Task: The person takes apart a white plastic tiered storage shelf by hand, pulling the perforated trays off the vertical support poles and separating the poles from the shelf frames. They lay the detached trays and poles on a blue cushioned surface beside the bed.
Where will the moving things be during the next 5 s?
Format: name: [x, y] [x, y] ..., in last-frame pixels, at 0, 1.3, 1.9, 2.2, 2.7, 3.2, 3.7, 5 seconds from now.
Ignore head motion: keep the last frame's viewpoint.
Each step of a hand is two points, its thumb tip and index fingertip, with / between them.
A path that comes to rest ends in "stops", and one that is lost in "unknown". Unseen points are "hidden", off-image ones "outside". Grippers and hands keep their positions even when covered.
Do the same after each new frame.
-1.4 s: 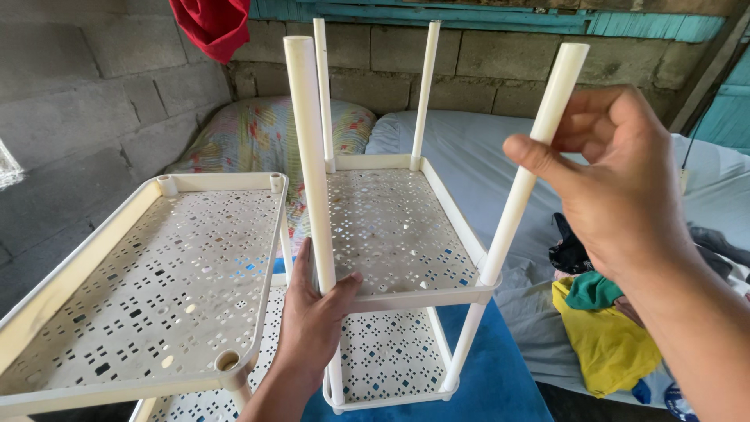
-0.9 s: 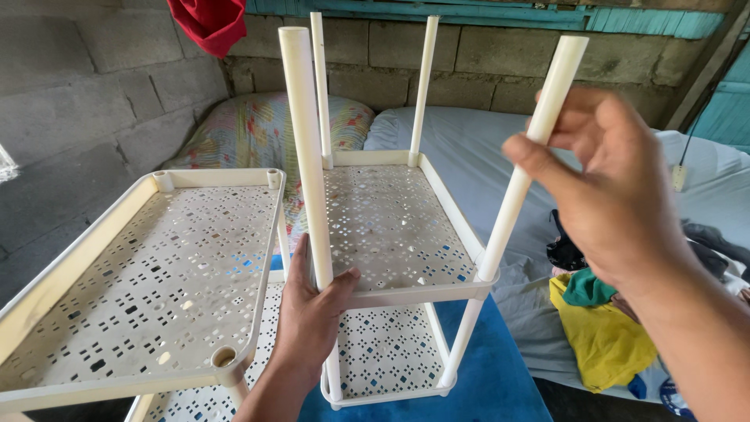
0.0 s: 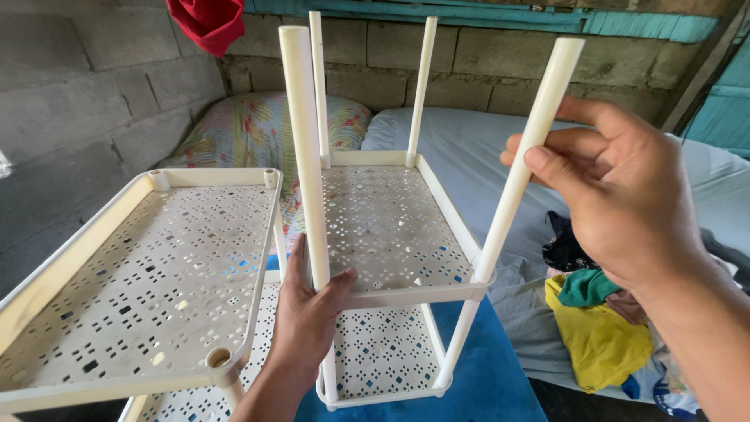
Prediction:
white two-tier plastic shelf: [387, 272] [387, 274] [387, 273] [388, 274] [386, 275] [387, 275] [385, 274] [404, 269]
white plastic support pole: [523, 164] [527, 167] [524, 166] [525, 170] [523, 169] [523, 172] [524, 172] [592, 143]
white plastic support pole: [308, 162] [308, 162] [308, 162] [308, 162] [308, 162] [308, 162] [308, 162] [542, 189]
white plastic support pole: [321, 89] [321, 89] [321, 89] [321, 89] [321, 89] [321, 89] [321, 89] [283, 101]
white plastic support pole: [422, 89] [422, 89] [422, 89] [422, 89] [422, 89] [422, 89] [422, 89] [382, 86]
left hand: [350, 271]/[310, 233] [349, 272]/[308, 232] [350, 272]/[313, 233] [350, 272]/[310, 234] [351, 268]/[309, 234] [351, 270]/[310, 237] [351, 270]/[314, 234] [468, 297]/[437, 289]
right hand: [535, 153]/[544, 111] [505, 177]/[534, 140] [521, 171]/[546, 109] [495, 189]/[547, 122] [503, 190]/[543, 126] [487, 189]/[528, 119] [494, 182]/[540, 128] [591, 134]/[599, 121]

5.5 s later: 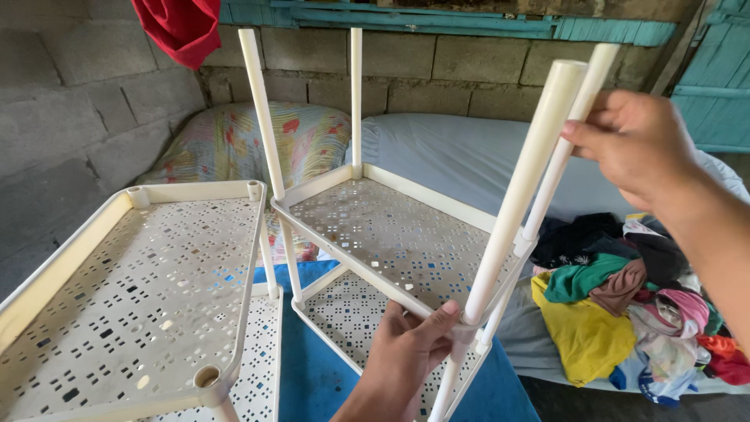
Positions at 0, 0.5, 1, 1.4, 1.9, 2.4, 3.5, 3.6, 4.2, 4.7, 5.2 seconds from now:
white two-tier plastic shelf: [393, 277] [386, 267] [384, 266] [384, 266] [399, 257] stops
white plastic support pole: [566, 145] [603, 105] [528, 345] [358, 315] [384, 267] [385, 275] stops
white plastic support pole: [519, 193] [519, 193] [519, 193] [519, 193] [520, 160] [514, 167] stops
left hand: [449, 304]/[436, 305] [455, 284]/[449, 286] [519, 405]/[503, 394] [396, 315]/[379, 321] [415, 237]/[405, 258] [418, 242]/[403, 265] stops
right hand: [565, 123]/[564, 108] [604, 84]/[607, 63] [538, 334]/[534, 313] [539, 229]/[542, 216] [508, 139]/[554, 160] [502, 162]/[520, 165] [513, 164]/[513, 125] [511, 162]/[510, 115] [502, 169]/[530, 94] [520, 162]/[523, 97] [509, 175]/[511, 128]

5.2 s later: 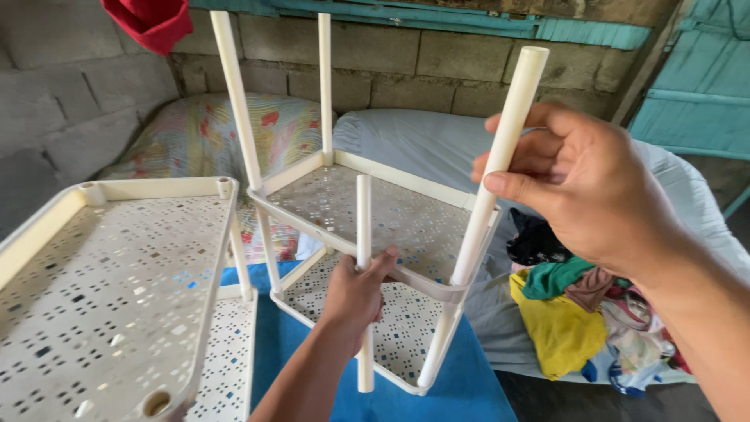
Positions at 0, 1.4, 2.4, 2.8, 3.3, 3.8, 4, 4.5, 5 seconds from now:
white plastic support pole: [496, 169] [495, 169] [488, 169] [496, 170] [480, 168] [485, 167] [489, 168] stops
left hand: [394, 247]/[381, 267] [388, 247]/[384, 270] [388, 246]/[384, 268] [387, 249]/[385, 268] [387, 249]/[382, 268] [393, 246]/[386, 268] [392, 247]/[383, 269] [392, 247]/[386, 268] [392, 250]/[392, 286]
right hand: [492, 179]/[494, 129] [475, 185]/[502, 132] [473, 184]/[501, 142] [471, 183]/[510, 138] [468, 191]/[500, 133] [473, 177]/[498, 166] [483, 174]/[487, 158] [484, 176]/[487, 132] [481, 178]/[495, 147]

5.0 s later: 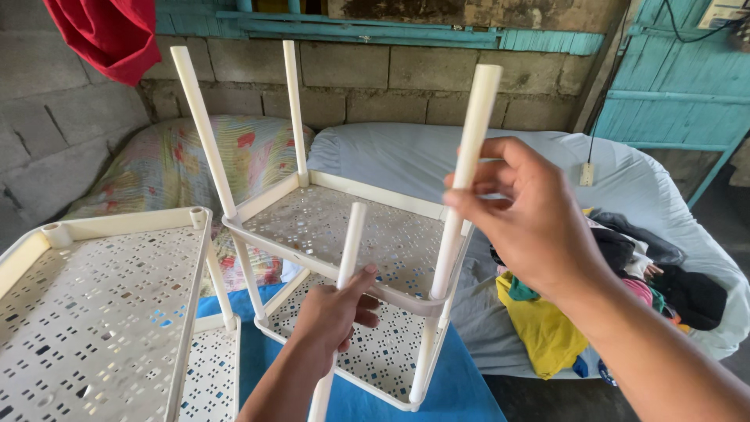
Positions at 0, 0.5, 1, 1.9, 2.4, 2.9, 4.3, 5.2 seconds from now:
white two-tier plastic shelf: [352, 272] [353, 269] [353, 269] [395, 272] [399, 260] [387, 272] [377, 278] [378, 279]
white plastic support pole: [339, 308] [365, 242] [375, 212] [283, 287] [341, 308] [346, 314] [349, 330] [348, 329]
white plastic support pole: [462, 184] [472, 163] [365, 113] [293, 273] [326, 290] [333, 290] stops
white plastic support pole: [205, 132] [205, 132] [205, 132] [292, 179] [379, 191] [398, 189] stops
white plastic support pole: [295, 110] [295, 110] [295, 110] [266, 59] [269, 134] [278, 146] stops
left hand: [373, 269]/[376, 305] [395, 234]/[399, 228] [406, 204]/[405, 205] [301, 273]/[311, 303] [358, 280]/[362, 301] [368, 270]/[369, 301] stops
right hand: [451, 196]/[462, 164] [459, 190]/[456, 164] [468, 235]/[467, 212] [502, 257]/[516, 226] [426, 256]/[408, 219] [374, 182]/[426, 197] [388, 189]/[401, 184] [380, 206]/[402, 166]

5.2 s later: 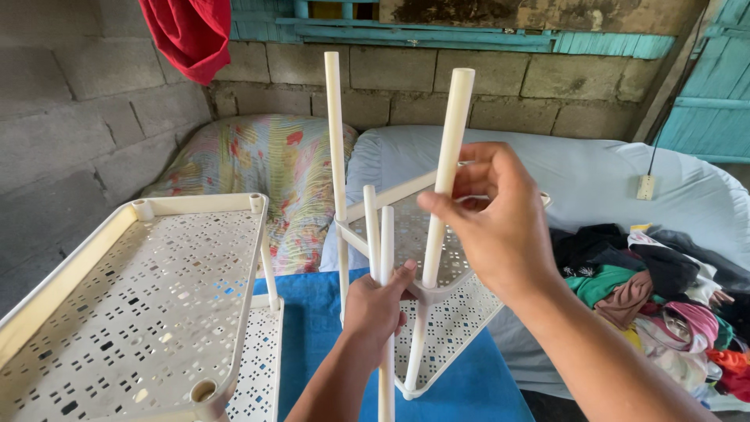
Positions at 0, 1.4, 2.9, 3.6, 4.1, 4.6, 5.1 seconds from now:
white two-tier plastic shelf: [417, 270] [416, 268] [415, 271] [416, 271] [416, 270] [419, 271] [434, 254]
white plastic support pole: [387, 313] [386, 313] [385, 313] [386, 313] [385, 312] [362, 271] [290, 296]
white plastic support pole: [376, 275] [376, 277] [375, 277] [377, 277] [375, 277] [361, 225] [280, 260]
white plastic support pole: [445, 179] [455, 178] [445, 180] [448, 179] [446, 177] [435, 168] [295, 241]
left hand: [412, 261]/[407, 289] [413, 261]/[409, 288] [413, 261]/[411, 288] [414, 262]/[412, 286] [412, 262]/[409, 289] [386, 230]/[395, 248] [321, 242]/[319, 265]
right hand: [427, 195]/[450, 159] [439, 199]/[455, 161] [428, 217]/[444, 172] [422, 220]/[450, 164] [426, 219]/[450, 165] [435, 190]/[446, 137] [387, 283]/[389, 255]

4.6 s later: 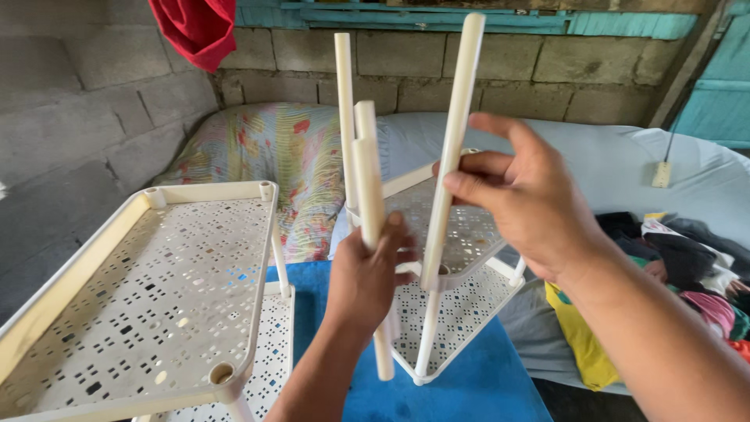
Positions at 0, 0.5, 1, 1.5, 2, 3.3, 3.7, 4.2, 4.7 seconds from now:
white two-tier plastic shelf: [434, 258] [448, 241] [402, 270] [462, 272] [464, 283] stops
white plastic support pole: [375, 258] [305, 282] [325, 307] [389, 326] [382, 331] stops
white plastic support pole: [374, 211] [294, 246] [322, 272] [370, 304] [363, 298] stops
white plastic support pole: [451, 152] [309, 227] [323, 251] [386, 279] [384, 286] stops
white plastic support pole: [347, 121] [348, 121] [397, 174] [454, 176] [441, 178] [431, 182] stops
left hand: [400, 216]/[409, 235] [335, 229]/[332, 251] [355, 263]/[351, 270] [419, 271]/[406, 279] [415, 275]/[404, 289] [405, 274]/[399, 290] stops
right hand: [452, 174]/[463, 120] [399, 270]/[401, 243] [485, 267]/[468, 256] [478, 205]/[480, 184] [471, 185]/[472, 173] [474, 205]/[453, 154] [477, 195]/[444, 146] [472, 202]/[446, 168] [486, 196]/[441, 149]

